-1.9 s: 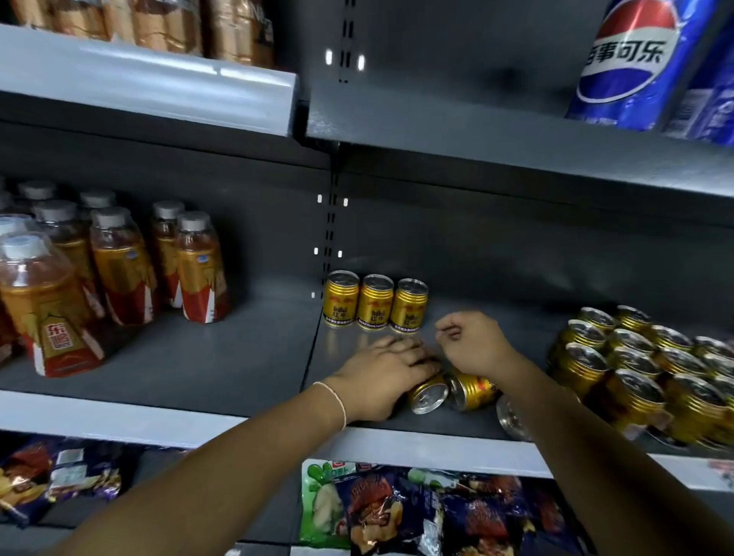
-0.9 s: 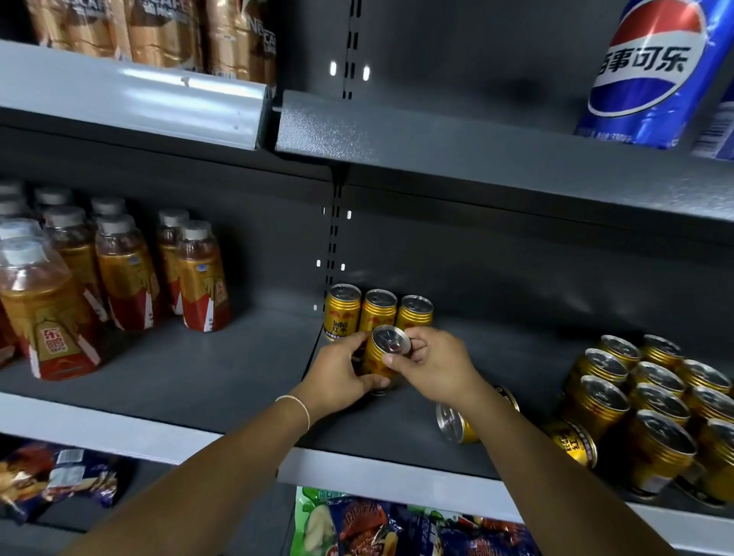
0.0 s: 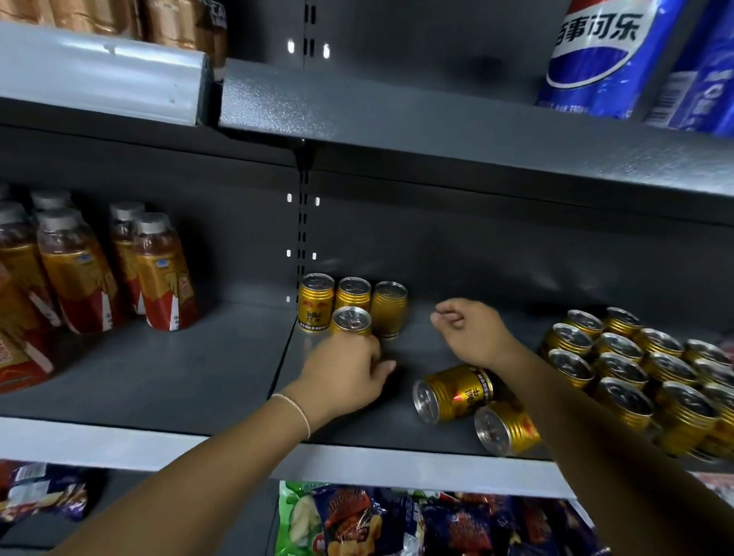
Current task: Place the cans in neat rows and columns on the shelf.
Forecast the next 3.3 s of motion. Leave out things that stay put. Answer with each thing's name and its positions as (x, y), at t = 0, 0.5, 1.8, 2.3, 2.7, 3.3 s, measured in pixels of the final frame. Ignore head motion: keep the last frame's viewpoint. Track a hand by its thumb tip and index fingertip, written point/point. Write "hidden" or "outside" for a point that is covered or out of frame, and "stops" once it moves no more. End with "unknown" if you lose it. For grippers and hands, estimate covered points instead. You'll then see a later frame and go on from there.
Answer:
gold Red Bull can: (453, 393) (459, 391) (424, 337) (420, 348) stops
gold Red Bull can: (509, 426) (509, 426) (509, 426) (549, 430) (530, 404) (507, 379)
left hand: (394, 359)/(373, 364) (448, 418)/(439, 367) (439, 361)/(438, 345) (525, 449)/(508, 399) (504, 405)/(485, 359) (486, 362)/(487, 350)
right hand: (433, 318)/(435, 311) (483, 358)/(465, 348) (460, 351)/(467, 343) (550, 387)/(534, 373) (502, 429)/(504, 372) (471, 402)/(490, 380)

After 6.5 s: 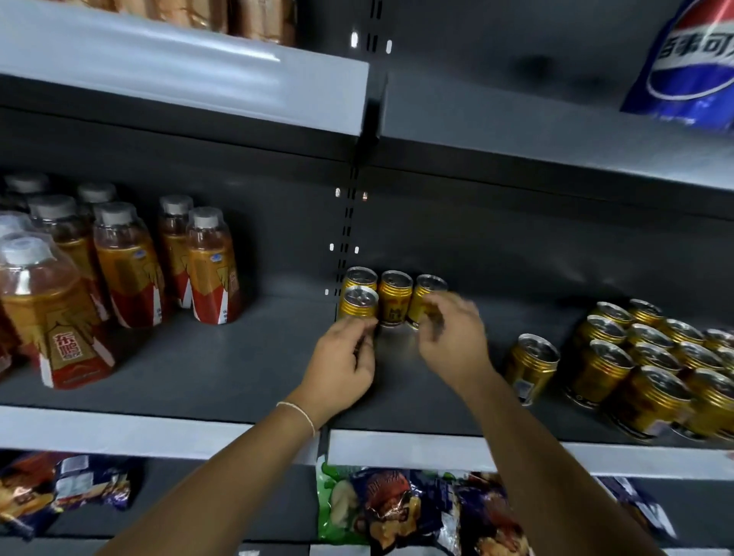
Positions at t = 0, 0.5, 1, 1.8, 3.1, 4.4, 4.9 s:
gold Red Bull can: (434, 318) (452, 350) (404, 363) (365, 350) (362, 344) (360, 329) (360, 329)
gold Red Bull can: (531, 368) (531, 368) (531, 368) (531, 368) (531, 368) (410, 356) (372, 371)
left hand: (366, 341)/(375, 324) (414, 368)/(414, 344) (411, 386)/(395, 344) (333, 353)/(340, 335) (337, 372)/(350, 347) (440, 416)/(415, 363) (344, 408)/(351, 364)
right hand: (426, 320)/(425, 299) (442, 337)/(455, 307) (413, 327)/(415, 328) (351, 378)/(373, 340) (394, 353)/(410, 335) (432, 368)/(432, 311) (364, 400)/(376, 349)

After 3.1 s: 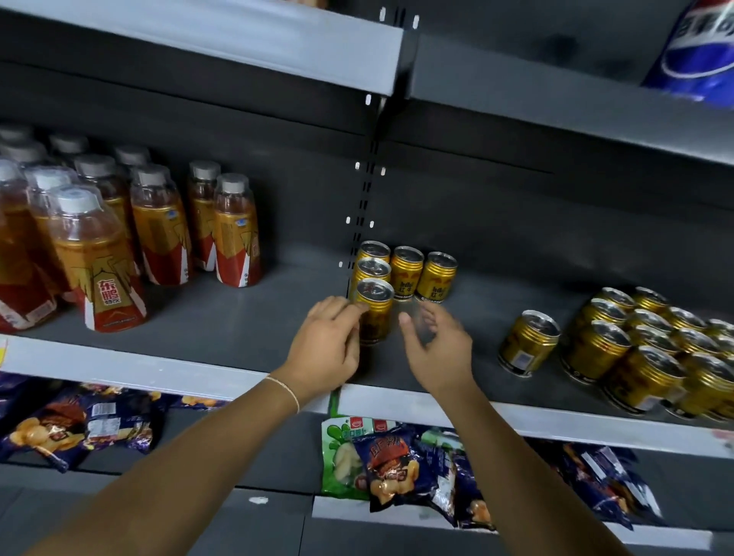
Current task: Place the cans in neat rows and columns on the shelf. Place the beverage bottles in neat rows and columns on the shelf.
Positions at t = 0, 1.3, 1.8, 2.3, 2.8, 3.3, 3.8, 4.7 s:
gold Red Bull can: (529, 343) (424, 323) (382, 335) (374, 342) stops
left hand: (351, 330)/(364, 309) (445, 372)/(424, 325) (356, 363)/(364, 326) (355, 317)/(364, 329) (357, 316)/(365, 328) (359, 318)/(364, 329) (437, 328)/(438, 310) (552, 379)/(541, 339)
right hand: (404, 318)/(420, 304) (440, 328)/(443, 278) (375, 356)/(388, 311) (363, 366)/(377, 319) (364, 363)/(382, 319) (365, 363)/(383, 320) (491, 326)/(496, 306) (590, 335)/(595, 325)

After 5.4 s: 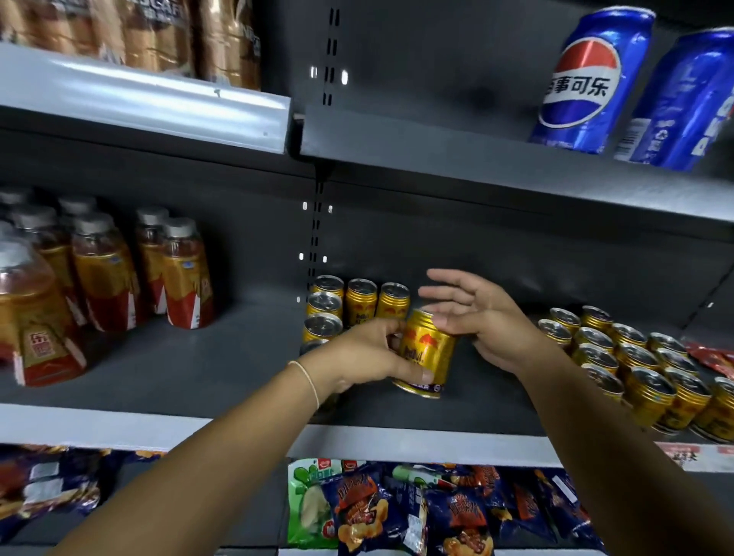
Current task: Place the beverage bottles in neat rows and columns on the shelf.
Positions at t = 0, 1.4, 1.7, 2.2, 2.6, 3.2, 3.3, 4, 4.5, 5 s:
gold Red Bull can: (424, 353) (362, 322) (363, 322) (365, 315) stops
gold Red Bull can: (601, 387) (601, 387) (601, 387) (601, 387) (601, 387) (582, 399) (582, 398) (492, 356) (407, 348) (365, 349)
left hand: (430, 381)/(425, 339) (337, 314)/(331, 293) (338, 314)/(333, 292) (337, 314)/(334, 298) (396, 305)/(389, 291) (542, 388)/(535, 374) (552, 397)/(546, 378) (516, 380)/(476, 325) (383, 323)/(391, 300) (346, 319)/(338, 294)
right hand: (431, 326)/(426, 277) (352, 338)/(367, 312) (353, 339)/(370, 313) (403, 313)/(400, 305) (467, 333)/(473, 316) (572, 366)/(582, 362) (573, 368)/(582, 359) (506, 320)/(491, 315) (406, 343)/(407, 328) (357, 360)/(369, 327)

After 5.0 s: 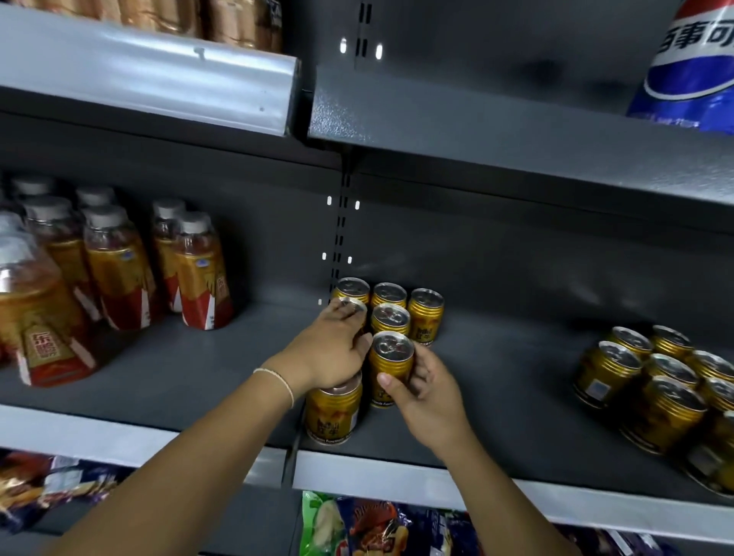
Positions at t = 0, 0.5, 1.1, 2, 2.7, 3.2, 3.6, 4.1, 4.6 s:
gold Red Bull can: (663, 415) (663, 415) (663, 415) (656, 424) (621, 421) (505, 390) (427, 396) (388, 407) (387, 406)
left hand: (369, 332)/(363, 301) (371, 334)/(364, 302) (372, 333)/(364, 305) (595, 401)/(587, 354) (604, 438)/(566, 359) (520, 424)/(482, 331) (371, 340)/(399, 318) (382, 344)/(371, 312) (379, 344)/(371, 311)
right hand: (380, 380)/(395, 342) (379, 375)/(400, 341) (390, 360)/(398, 339) (638, 382)/(654, 373) (612, 384)/(616, 352) (520, 366)/(497, 341) (429, 393)/(434, 347) (376, 423)/(400, 367) (374, 437)/(394, 379)

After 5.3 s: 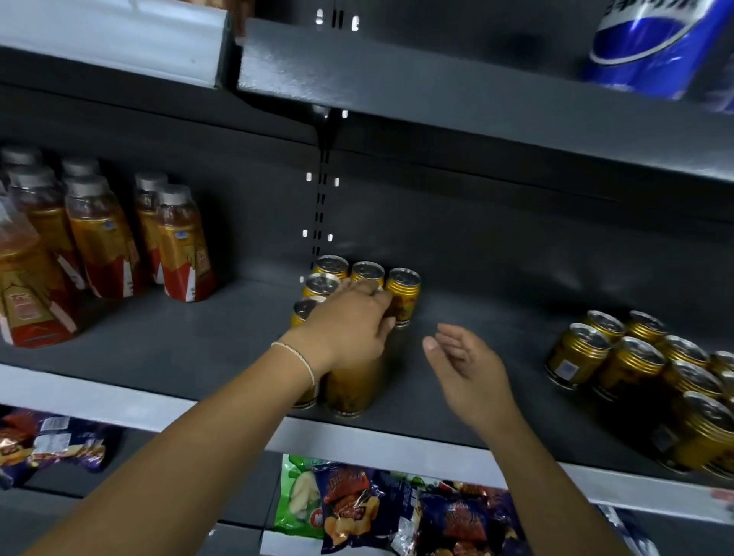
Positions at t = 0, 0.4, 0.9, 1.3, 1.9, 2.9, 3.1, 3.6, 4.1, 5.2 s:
gold Red Bull can: (576, 355) (576, 356) (576, 356) (526, 359) (460, 306) (410, 314) stops
gold Red Bull can: (604, 326) (604, 326) (604, 326) (604, 326) (604, 326) (604, 326) (604, 326) (604, 326) (599, 344) (486, 331)
left hand: (393, 318)/(388, 299) (506, 351)/(496, 314) (523, 382)/(511, 342) (514, 376)/(488, 324) (477, 348)/(448, 272) (394, 306)/(396, 283) (395, 307)/(397, 284) (400, 315)/(397, 307) (483, 354)/(483, 316) (495, 376)/(474, 330)
right hand: (423, 344)/(430, 328) (555, 338)/(574, 313) (571, 337)/(590, 309) (525, 335)/(544, 300) (457, 312)/(454, 296) (395, 335)/(410, 301) (394, 335)/(410, 300) (480, 324)/(497, 306) (587, 330)/(599, 320) (483, 330)/(475, 306)

